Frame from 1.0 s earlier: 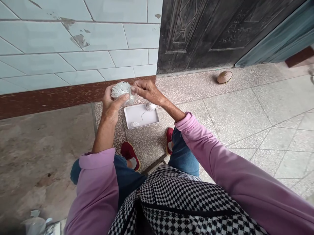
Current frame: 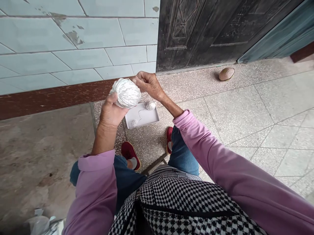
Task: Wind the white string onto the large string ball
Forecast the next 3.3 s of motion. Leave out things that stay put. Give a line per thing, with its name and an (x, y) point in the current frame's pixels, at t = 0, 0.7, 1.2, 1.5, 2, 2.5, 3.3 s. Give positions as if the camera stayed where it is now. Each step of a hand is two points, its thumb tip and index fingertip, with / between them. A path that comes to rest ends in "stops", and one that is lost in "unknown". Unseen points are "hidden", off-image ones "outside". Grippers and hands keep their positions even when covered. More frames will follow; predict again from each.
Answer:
large white string ball: (127, 93) (113, 89) (131, 99) (124, 94) (111, 88) (117, 91) (127, 92)
small white string ball: (134, 122) (136, 123) (141, 122) (137, 119) (137, 121) (139, 122) (147, 115)
left hand: (119, 93)/(123, 86) (123, 94)/(104, 85) (131, 102)/(130, 92) (119, 97)/(122, 88) (117, 90)/(108, 84) (128, 96)/(111, 86) (133, 96)/(123, 87)
right hand: (126, 77)/(140, 83) (119, 101)/(128, 107) (122, 75)/(141, 87) (120, 80)/(138, 87) (124, 100)/(129, 106) (121, 90)/(131, 98) (123, 73)/(139, 85)

